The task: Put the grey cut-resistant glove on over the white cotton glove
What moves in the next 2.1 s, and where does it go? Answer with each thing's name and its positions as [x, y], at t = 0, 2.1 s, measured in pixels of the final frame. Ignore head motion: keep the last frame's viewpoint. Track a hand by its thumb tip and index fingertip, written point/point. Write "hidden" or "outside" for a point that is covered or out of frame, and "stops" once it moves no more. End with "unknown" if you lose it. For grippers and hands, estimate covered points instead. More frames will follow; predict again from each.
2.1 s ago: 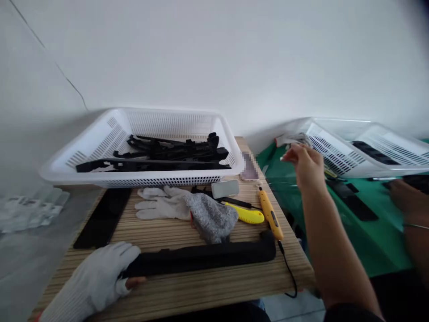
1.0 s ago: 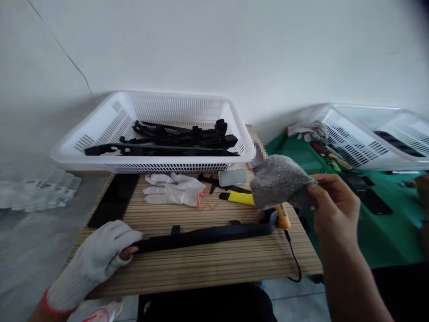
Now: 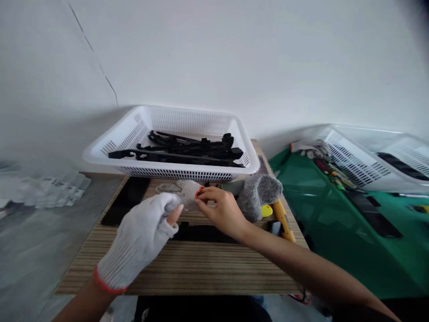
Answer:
white cotton glove with orange cuff: [182, 192] [303, 227]
left hand: [173, 210]/[170, 212] [244, 282]/[235, 278]
right hand: [197, 201]/[197, 210] [272, 195]/[264, 175]

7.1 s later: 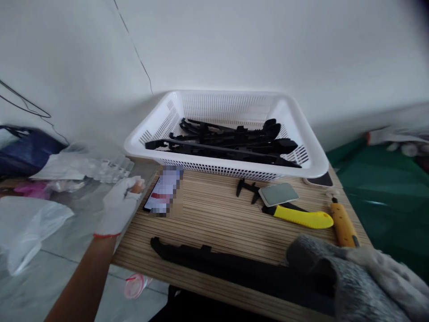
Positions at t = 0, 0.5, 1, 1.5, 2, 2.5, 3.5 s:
long black plastic trim piece: [241, 271] [234, 249] [237, 248] [233, 255] [218, 254] [218, 250] [211, 244]
grey fuzzy cloth: hidden hidden hidden [260, 259] [244, 263] [240, 266] [220, 238]
white cotton glove with orange cuff: hidden hidden hidden [333, 278] [298, 265] [292, 271] [264, 245]
left hand: [143, 180]/[142, 184] [169, 220]/[172, 229] [186, 229]/[189, 229] [242, 291]/[236, 227] [224, 250]/[228, 232] [227, 263]/[227, 231] [203, 213]/[206, 212]

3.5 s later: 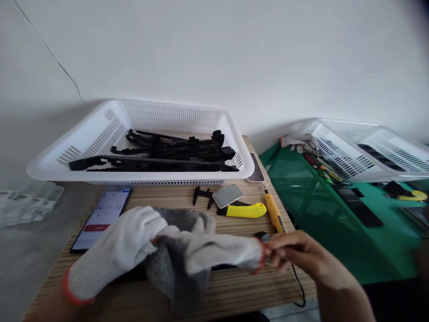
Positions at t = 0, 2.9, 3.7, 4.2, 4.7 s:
long black plastic trim piece: [168, 270] [212, 258] [169, 272] [168, 257] [167, 241]
grey fuzzy cloth: [178, 259] [177, 240] [201, 285] [193, 257] [220, 225]
white cotton glove with orange cuff: [221, 250] [197, 216] [197, 216] [197, 216] hidden
left hand: [157, 237]/[162, 234] [169, 252]/[182, 253] [161, 261]/[176, 242] [141, 270]/[147, 247] [157, 254]/[158, 225]
right hand: [276, 251]/[264, 252] [279, 182]/[272, 186] [221, 280]/[208, 257] [239, 251]/[220, 249] [259, 230]/[248, 217]

